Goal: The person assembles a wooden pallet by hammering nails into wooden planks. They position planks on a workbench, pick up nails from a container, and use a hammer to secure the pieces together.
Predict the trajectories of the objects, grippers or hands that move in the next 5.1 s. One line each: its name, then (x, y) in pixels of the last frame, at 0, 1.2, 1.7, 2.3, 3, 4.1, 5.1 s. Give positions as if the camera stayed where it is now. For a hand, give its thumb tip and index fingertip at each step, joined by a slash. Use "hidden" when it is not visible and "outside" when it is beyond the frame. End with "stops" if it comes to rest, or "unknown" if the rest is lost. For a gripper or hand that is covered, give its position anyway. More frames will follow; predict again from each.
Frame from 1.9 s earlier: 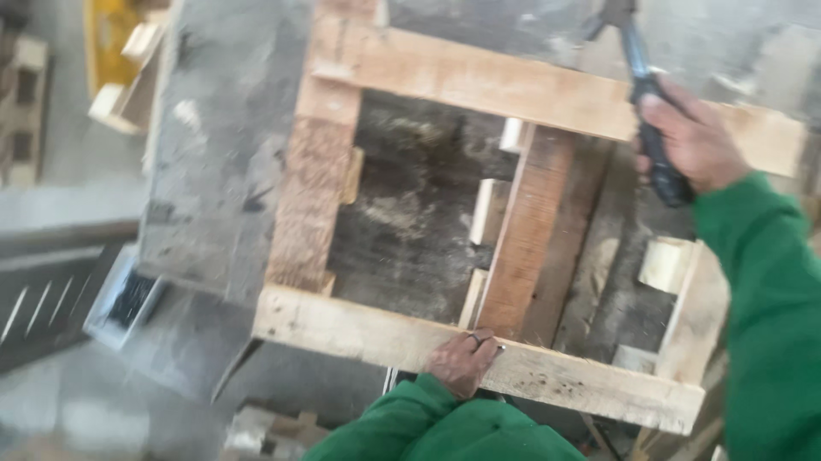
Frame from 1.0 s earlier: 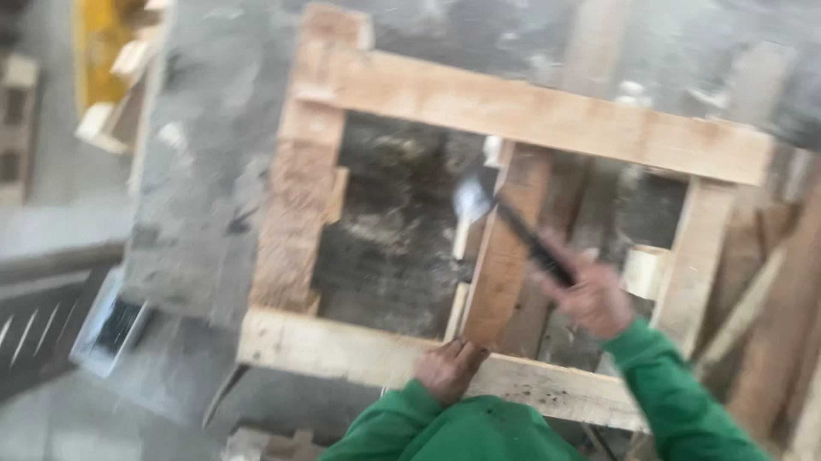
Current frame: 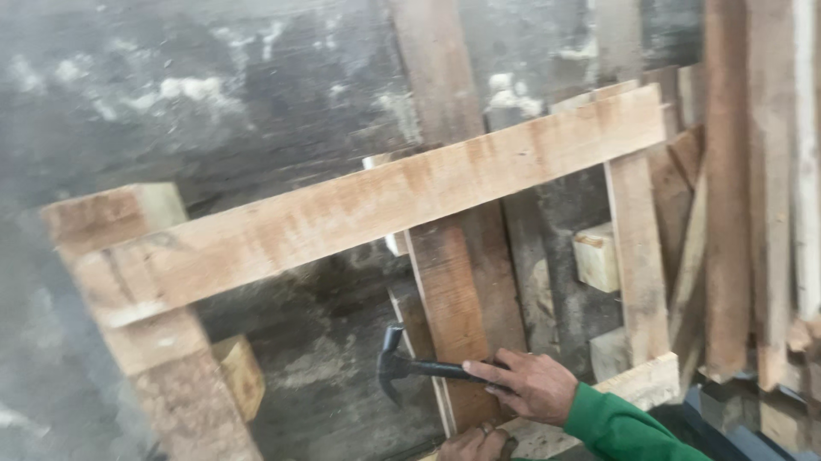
black-handled claw hammer: (443, 370) (452, 392) (460, 390) (465, 420) (511, 393) stops
pale wooden plank with orange streaks: (398, 195) (398, 195) (398, 195) (398, 195) (398, 195) (492, 156) (432, 151)
left hand: (509, 441)/(498, 441) (492, 438)/(480, 427) (488, 421)/(476, 411) outside (304, 314)/(315, 316) (452, 164)/(449, 140) (433, 136)/(410, 137)
right hand: (494, 390)/(468, 359) (489, 418)/(473, 384) (499, 425)/(486, 378) (500, 441)/(488, 416) (683, 176)/(691, 166) (619, 115)/(607, 107) (640, 122)/(629, 120)

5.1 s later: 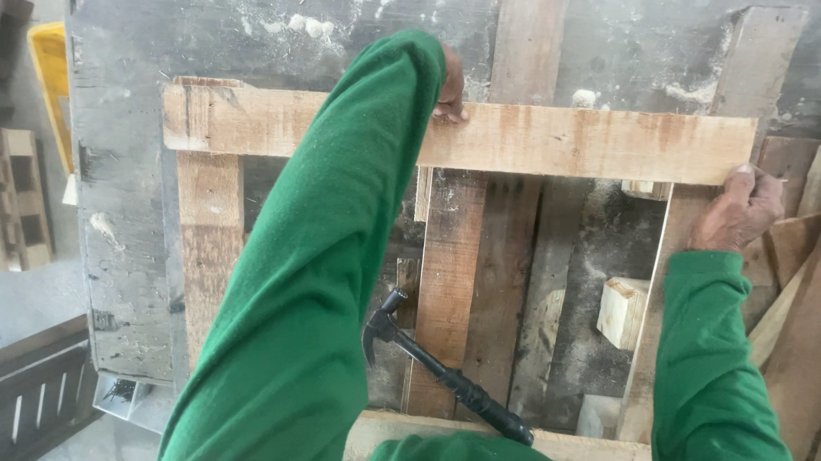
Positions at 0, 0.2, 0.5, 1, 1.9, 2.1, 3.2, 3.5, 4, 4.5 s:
black-handled claw hammer: (443, 373) (443, 373) (443, 373) (443, 373) (440, 383) (430, 384) (434, 385) (430, 384) (427, 387) (439, 368)
pale wooden plank with orange streaks: (462, 134) (462, 124) (459, 114) (479, 119) stops
left hand: (462, 120)/(447, 117) (465, 108)/(456, 102) (386, 191)/(390, 195) (381, 389)/(384, 379) (400, 384)/(392, 376) (396, 380)/(390, 371) (393, 393)/(390, 380) (392, 398)/(390, 384) (391, 422)/(390, 404) (401, 449)/(404, 432)
right hand: (748, 173)/(737, 168) (752, 168)/(744, 159) (758, 162)/(753, 154) (754, 194)/(764, 188) (460, 420)/(452, 393) (458, 420)/(450, 392) (454, 422)/(447, 392) (453, 421)/(448, 391) (446, 428)/(451, 396) (450, 405)/(469, 388)

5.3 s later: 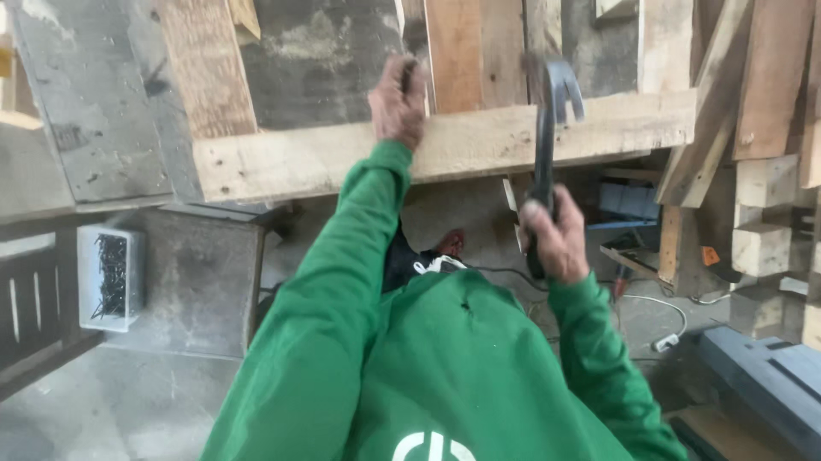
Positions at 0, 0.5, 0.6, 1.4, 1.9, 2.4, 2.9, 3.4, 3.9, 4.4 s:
black-handled claw hammer: (544, 166) (533, 237) (529, 239) (493, 240) (492, 242) (493, 228) (545, 310) (550, 298) (556, 285) (526, 205)
handful of dark nails: (408, 77) hidden hidden hidden hidden (435, 118) (408, 117) (409, 114) (417, 121) (427, 128)
left hand: (416, 74)/(416, 71) (448, 138)/(450, 129) (456, 149)/(455, 137) (478, 159)/(479, 150) (474, 164)/(476, 155) (440, 121)/(449, 102) (415, 110)/(417, 102) (415, 113)/(414, 101) (427, 118)/(426, 113) (436, 133)/(439, 121)
right hand: (528, 205)/(531, 202) (526, 265)/(520, 267) (524, 266)/(516, 266) (474, 265)/(469, 273) (469, 270)/(466, 278) (479, 269)/(474, 278) (501, 278)/(503, 285) (518, 294)/(515, 298) (500, 306)/(500, 299) (511, 238)/(515, 238)

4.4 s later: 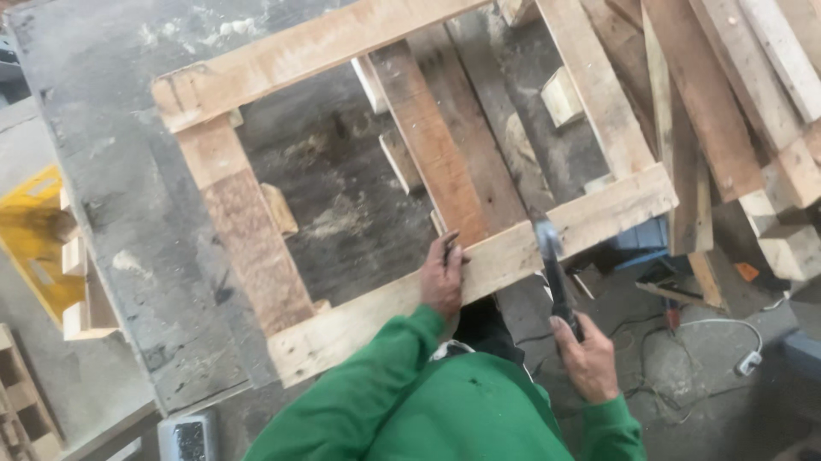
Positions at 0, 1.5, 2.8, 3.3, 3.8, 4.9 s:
black-handled claw hammer: (557, 284) (493, 166) (493, 166) (493, 166) (493, 166) (542, 185)
pale wooden plank with orange streaks: (353, 32) (418, 22) (377, 61) (380, 62) (355, 71) (399, 41)
handful of dark nails: (448, 248) hidden hidden hidden (343, 84) (515, 76)
left hand: (458, 250)/(455, 239) (528, 20)/(494, 2) (346, 65)/(345, 80) (325, 66)/(336, 78) (324, 71)/(332, 80) (502, 56)/(502, 58)
right hand: (556, 320)/(559, 318) (541, 5)/(541, 4) (531, 17)/(528, 19) unknown

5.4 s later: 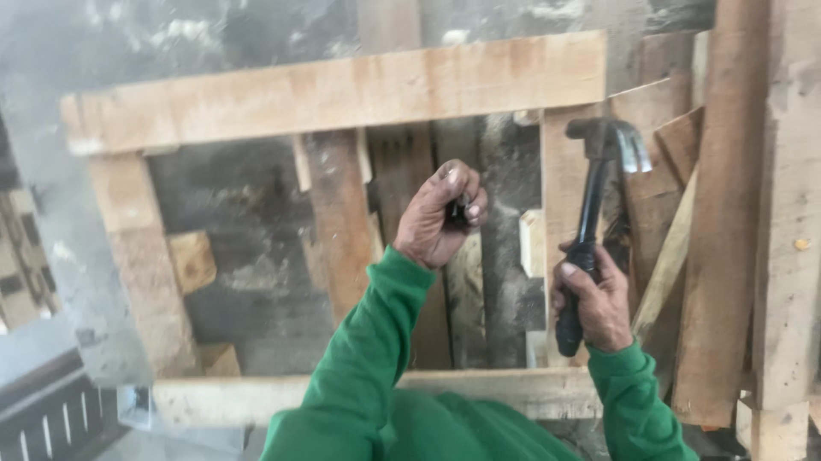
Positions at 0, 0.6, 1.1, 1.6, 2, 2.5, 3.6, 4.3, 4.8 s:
black-handled claw hammer: (588, 224) (574, 229) (567, 234) (576, 232) (580, 229) (559, 227) (553, 226) (645, 144) (614, 128)
handful of dark nails: (458, 209) (509, 132) (505, 147) (487, 97) (494, 119) (512, 127) (543, 17) hidden hidden
single steel nail: hidden hidden hidden hidden hidden hidden outside (583, 12) (585, 17)
left hand: (452, 179)/(453, 191) (506, 104)/(515, 113) (519, 159)/(518, 165) (487, 56)/(502, 59) (499, 80)/(510, 68) (516, 89)/(524, 87) (573, 15)/(574, 8) (587, 28)/(583, 23) (590, 32)/(587, 26)
right hand: (564, 272)/(563, 254) (559, 266)/(557, 249) (555, 266)/(553, 256) (559, 265)/(558, 253) (560, 261)/(560, 247) (550, 258)/(548, 248) (556, 256)/(549, 249) (611, 191)/(601, 179) (600, 161)/(587, 170)

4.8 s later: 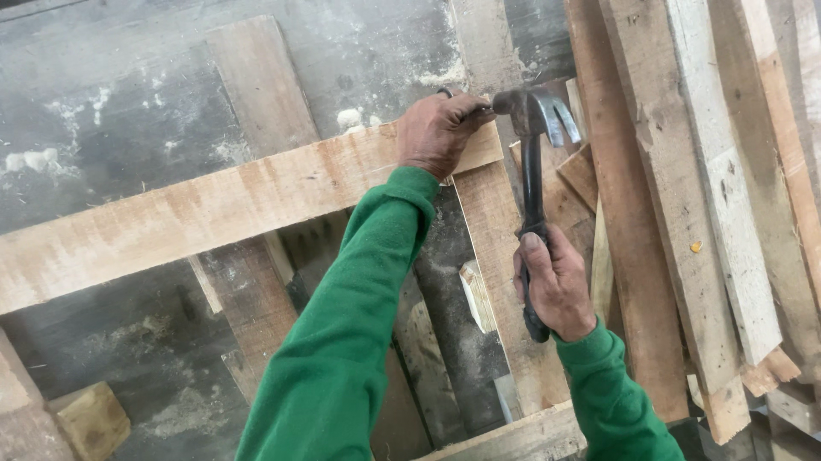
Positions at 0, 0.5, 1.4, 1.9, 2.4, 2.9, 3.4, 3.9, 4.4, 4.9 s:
black-handled claw hammer: (534, 205) (558, 202) (510, 281) (765, 382) outside (775, 305) (574, 207) (472, 251) (212, 310) (169, 312)
handful of dark nails: hidden hidden hidden (403, 93) (396, 94) (394, 82) (393, 89) (287, 160) outside outside
single steel nail: (486, 110) (487, 103) (468, 114) (486, 125) (486, 125) (486, 125) (486, 125) hidden hidden hidden
left hand: (491, 119)/(487, 111) (489, 114)/(486, 114) (463, 119)/(461, 111) (410, 71)/(414, 70) (397, 66)/(408, 63) (400, 70)/(405, 61) (400, 65)/(406, 69) (288, 143)/(302, 141) outside outside
right hand: (531, 243)/(520, 247) (535, 239)/(528, 243) (518, 298)/(492, 315) (751, 412)/(720, 336) (761, 317)/(714, 301) (748, 261)/(696, 248) (577, 239)/(562, 250) (473, 297)/(474, 295) (235, 353)/(254, 348) (180, 354)/(205, 348)

